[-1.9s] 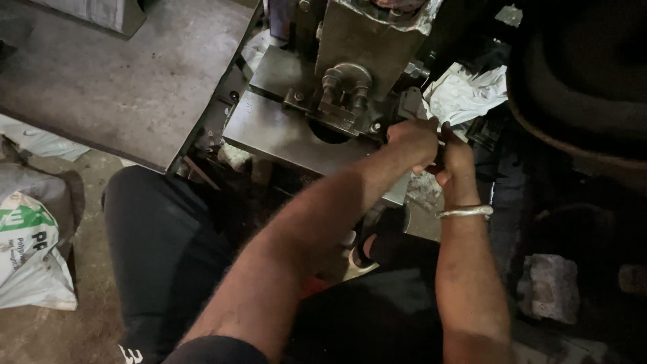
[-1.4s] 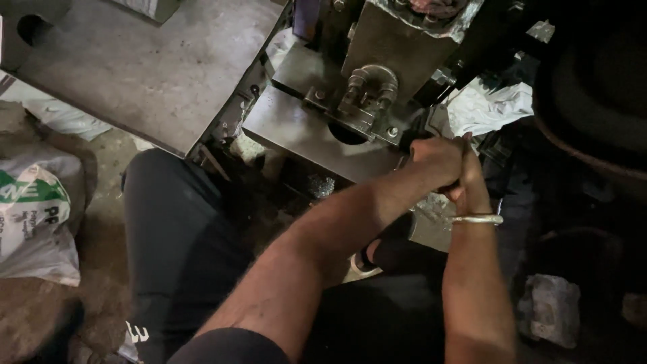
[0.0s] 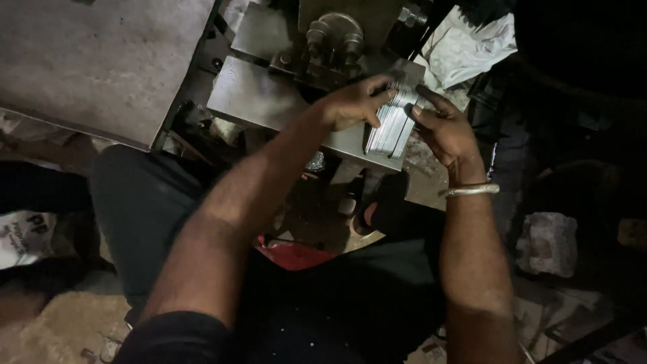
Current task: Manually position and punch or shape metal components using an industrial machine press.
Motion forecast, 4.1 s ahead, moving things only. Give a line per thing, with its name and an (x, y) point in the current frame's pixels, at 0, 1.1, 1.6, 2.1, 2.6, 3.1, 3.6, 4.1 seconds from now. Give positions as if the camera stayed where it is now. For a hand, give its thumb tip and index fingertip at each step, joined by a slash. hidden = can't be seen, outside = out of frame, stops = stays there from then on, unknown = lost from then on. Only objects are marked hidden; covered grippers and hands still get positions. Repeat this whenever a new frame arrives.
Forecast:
stack of notched metal plates: (396, 115) (407, 114) (408, 111) (406, 116) (411, 114) (409, 113) (404, 114) (415, 116)
left hand: (396, 108)/(401, 88) (398, 116)/(411, 89) (414, 101)/(411, 89) (403, 117)/(411, 90) (410, 107)/(410, 78) (397, 101)/(394, 78) (301, 97)/(362, 109) (340, 183)/(350, 149)
right hand: (417, 108)/(416, 91) (402, 112)/(416, 91) (394, 112)/(420, 92) (399, 115)/(415, 96) (399, 109)/(427, 98) (393, 107)/(431, 110) (391, 111)/(429, 113) (406, 113)/(450, 113)

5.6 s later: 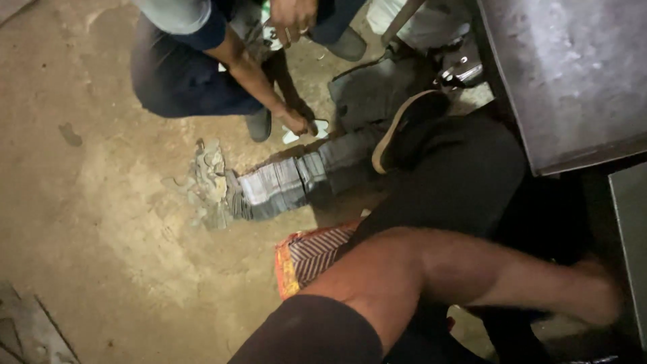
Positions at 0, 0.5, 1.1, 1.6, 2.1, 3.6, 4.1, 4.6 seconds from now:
left hand: (588, 311)/(579, 308) (551, 301)/(544, 300) (461, 343)/(458, 342) (517, 355)/(512, 349) (519, 359)/(541, 347) unknown

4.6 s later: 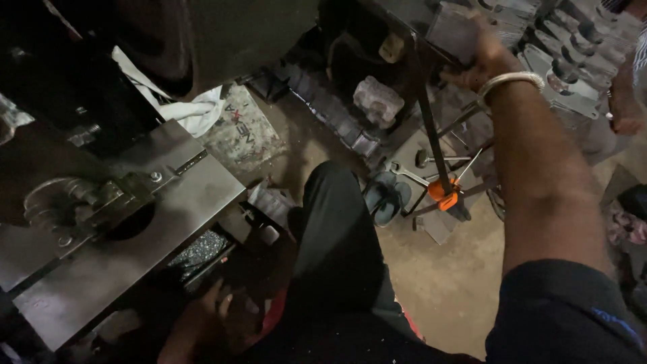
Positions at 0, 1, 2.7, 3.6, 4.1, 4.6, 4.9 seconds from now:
stack of notched metal plates: (465, 36) (496, 50) stops
left hand: (228, 345)/(220, 324) (229, 307)/(220, 286) unknown
right hand: (484, 22)/(466, 46) (428, 67)/(450, 82) (285, 239)/(279, 241) unknown

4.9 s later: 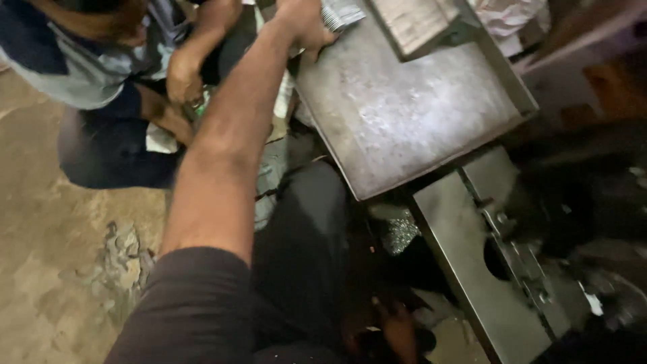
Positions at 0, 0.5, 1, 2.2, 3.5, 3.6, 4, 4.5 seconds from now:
stack of notched metal plates: (339, 15) (397, 112) (405, 122) (495, 189) (513, 220) stops
single notched metal plate: hidden hidden hidden hidden hidden hidden (506, 261) (519, 291)
left hand: (331, 45)/(314, 36) (392, 129)/(377, 85) (397, 139)/(387, 92) (464, 183)/(491, 166) (453, 237)/(469, 205) (466, 230)/(480, 217) (493, 275)/(508, 262) (477, 321)/(487, 314)
right hand: (379, 315)/(376, 295) (379, 309)/(389, 302) (377, 318)/(388, 312) (389, 343)/(397, 331) (374, 340)/(384, 331) (372, 341)/(379, 341) (365, 354)/(379, 341) (371, 360)/(385, 351)

